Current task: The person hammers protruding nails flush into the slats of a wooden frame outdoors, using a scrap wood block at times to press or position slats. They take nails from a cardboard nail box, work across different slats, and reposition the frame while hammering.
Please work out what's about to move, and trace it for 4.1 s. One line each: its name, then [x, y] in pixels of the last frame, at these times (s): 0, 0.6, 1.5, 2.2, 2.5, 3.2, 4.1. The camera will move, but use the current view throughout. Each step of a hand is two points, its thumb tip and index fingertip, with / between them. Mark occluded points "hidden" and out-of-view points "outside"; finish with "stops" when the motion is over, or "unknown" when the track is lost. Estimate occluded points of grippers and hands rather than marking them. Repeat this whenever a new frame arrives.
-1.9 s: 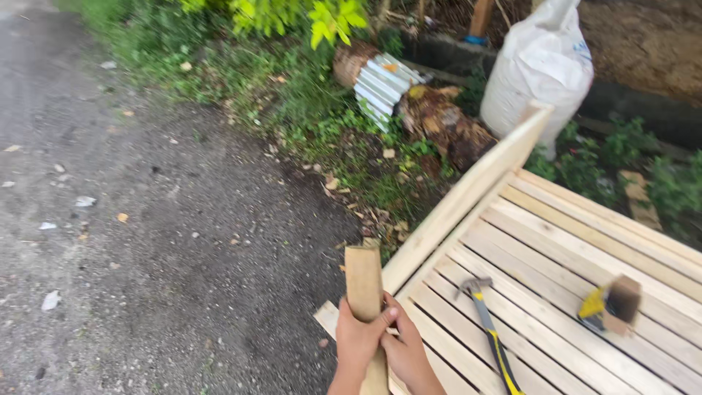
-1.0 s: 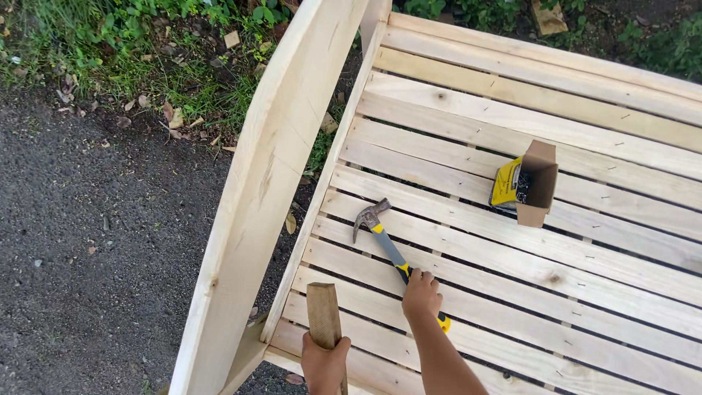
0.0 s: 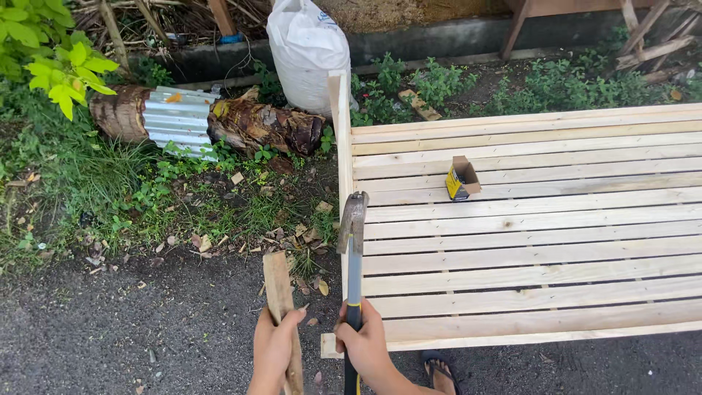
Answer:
scrap wood block: [283, 320] [231, 281] [244, 154] [323, 76] [359, 64] [390, 86] [423, 140]
claw hammer with yellow, grey and black handle: [353, 296] [277, 279] [291, 163] [362, 122] [372, 116] [365, 105] [397, 136]
left hand: [300, 309]/[291, 305] [256, 277]/[234, 280] [256, 148]/[254, 161] [341, 71]/[336, 83] [380, 61]/[377, 72] [392, 97]/[397, 104] [413, 136]/[429, 151]
right hand: [339, 325]/[344, 310] [265, 271]/[268, 275] [287, 150]/[285, 158] [367, 112]/[368, 112] [381, 109]/[382, 110] [376, 105]/[371, 103] [408, 139]/[402, 134]

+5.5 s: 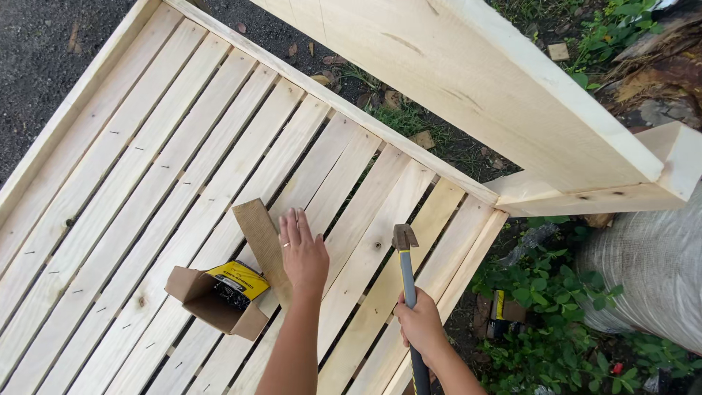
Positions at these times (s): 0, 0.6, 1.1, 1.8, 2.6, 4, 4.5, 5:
scrap wood block: [265, 250] [265, 250] [265, 250] [251, 200] [205, 150] stops
claw hammer with yellow, grey and black handle: [411, 307] [401, 280] [401, 274] [397, 251] [377, 233] [282, 325] stops
yellow cardboard nail box: [222, 297] [222, 297] [222, 297] [222, 297] [231, 280] outside stops
left hand: [324, 223]/[294, 191] [333, 215]/[311, 189] [333, 213]/[312, 189] [271, 182]/[241, 150] [245, 255]/[250, 265] [278, 283]/[251, 279] [300, 179]/[268, 181] [306, 186]/[277, 188]
right hand: [396, 305]/[398, 302] [387, 258]/[387, 278] [387, 260]/[392, 274] [377, 238]/[385, 245] [354, 223]/[362, 223] [291, 275]/[280, 262] [308, 173]/[294, 143] [303, 174]/[291, 143]

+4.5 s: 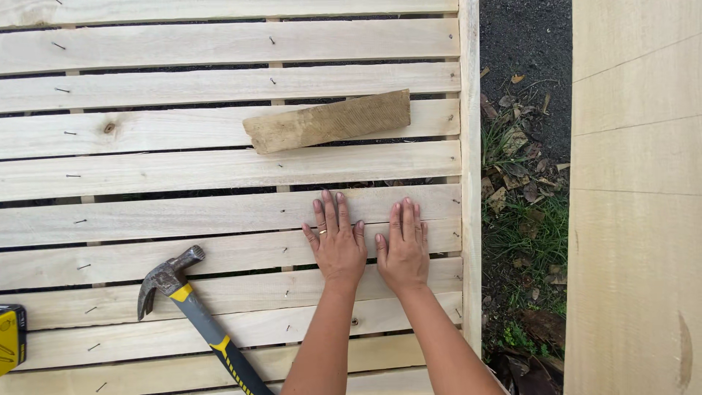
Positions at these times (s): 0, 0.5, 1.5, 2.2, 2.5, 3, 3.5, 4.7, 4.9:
scrap wood block: [327, 122] [327, 122] [361, 212] [410, 251] [419, 250] [388, 254] [375, 240] [381, 247] [369, 253]
left hand: [362, 215]/[337, 185] [358, 218]/[335, 190] [326, 261]/[314, 243] [385, 235]/[397, 246] [394, 234]/[408, 244] [359, 223]/[384, 231] [352, 222]/[382, 225] [359, 227]/[352, 206] [353, 253]/[360, 219]
right hand: [375, 226]/[396, 190] [370, 219]/[393, 183] [381, 260]/[386, 220] [432, 286]/[437, 259] [443, 286]/[447, 254] [374, 296]/[379, 261] [364, 259]/[380, 251] [307, 325]/[309, 318] [206, 359]/[233, 320]

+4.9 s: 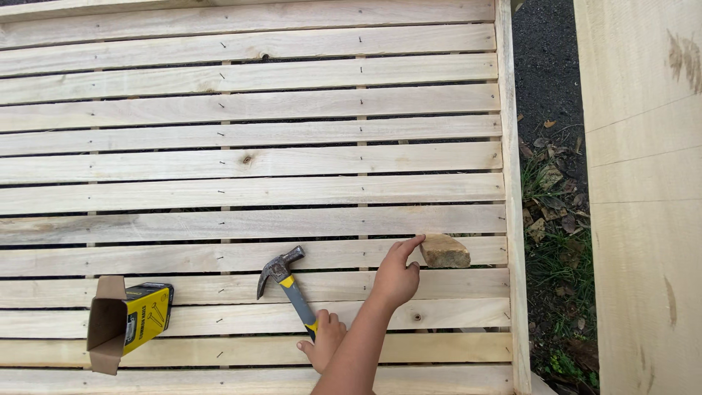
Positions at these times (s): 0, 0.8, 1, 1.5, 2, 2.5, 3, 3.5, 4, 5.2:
scrap wood block: [443, 250] [443, 250] [443, 250] [429, 268] [427, 270] [424, 270] [424, 270] [426, 268] [426, 266] [442, 264]
claw hammer with yellow, grey and black handle: [307, 320] [383, 273] [480, 301] [496, 336] [495, 313] [494, 301] [495, 309] [487, 297] [483, 290] [476, 358]
left hand: [417, 263]/[422, 236] [323, 239]/[324, 224] [389, 270]/[388, 229] [422, 257]/[424, 249] [419, 260]/[417, 253] [418, 258]/[418, 252] [417, 258]/[418, 250] [418, 258]/[418, 250] [418, 257]/[419, 249] [433, 272]/[439, 246]
right hand: [298, 343]/[317, 314] [362, 283]/[367, 274] [460, 302]/[461, 286] [501, 308]/[490, 315] [501, 288]/[486, 299] [498, 282]/[483, 292] [499, 290]/[484, 299] [494, 274]/[481, 286] [492, 260]/[476, 279] [488, 339]/[465, 354]

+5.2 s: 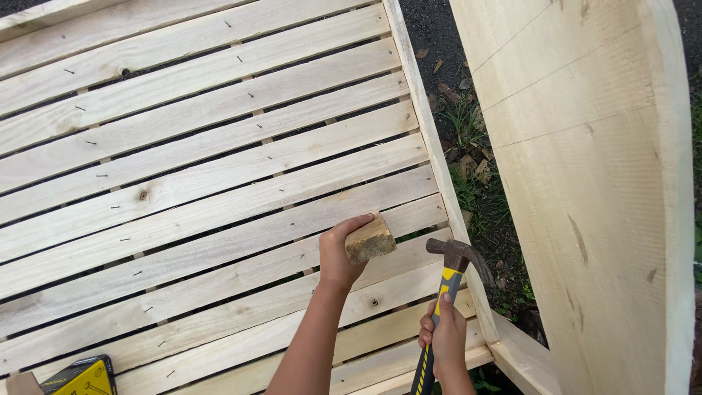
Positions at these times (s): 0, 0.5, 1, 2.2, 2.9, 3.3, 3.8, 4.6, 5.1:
scrap wood block: [370, 238] [348, 269] [358, 257] [356, 235] [368, 234] [365, 230] [367, 223] [380, 222] [374, 212]
claw hammer with yellow, grey and black handle: [441, 313] [447, 333] [442, 331] [412, 358] [405, 341] [423, 322] [425, 314] [430, 304] [429, 308]
left hand: [374, 244]/[372, 217] [367, 261]/[358, 241] [372, 250]/[369, 232] [364, 236]/[364, 220] [368, 233]/[370, 222] [378, 231]/[372, 216] [381, 227]/[371, 207] [391, 227]/[371, 215] [392, 214]/[366, 207]
right hand: [446, 291]/[430, 312] [450, 311]/[435, 331] [435, 315]/[431, 338] [403, 359]/[405, 351] [401, 340]/[402, 335] [414, 327]/[412, 331] [423, 302]/[415, 322] [426, 286]/[422, 312] [424, 289]/[422, 316]

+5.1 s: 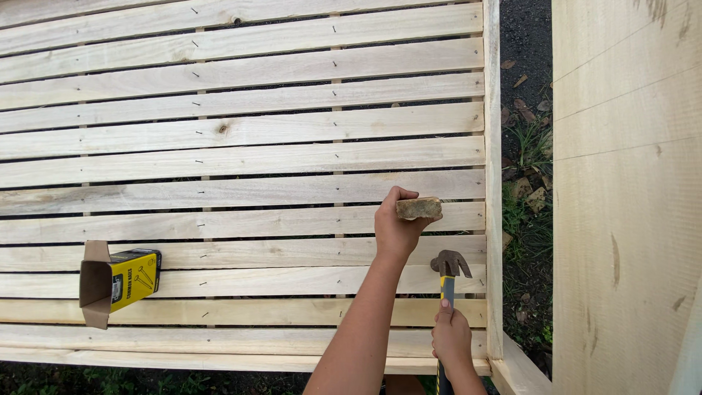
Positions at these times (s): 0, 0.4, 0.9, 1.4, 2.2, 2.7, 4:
scrap wood block: [419, 208] [412, 212] [415, 234] [418, 243] [417, 246] [419, 252] [424, 246]
claw hammer with yellow, grey and black handle: [445, 318] [443, 321] [442, 325] [440, 325] [474, 317] [478, 303] [488, 302]
left hand: [436, 215]/[413, 202] [432, 218]/[412, 205] [426, 244]/[411, 228] [430, 254]/[413, 240] [421, 253]/[412, 241] [413, 253]/[413, 247] [415, 245]/[415, 237]
right hand: [446, 298]/[436, 323] [444, 303]/[431, 327] [441, 306]/[429, 328] [439, 305]/[428, 328] [488, 282]/[471, 297] [491, 268]/[474, 285] [494, 282]/[477, 290]

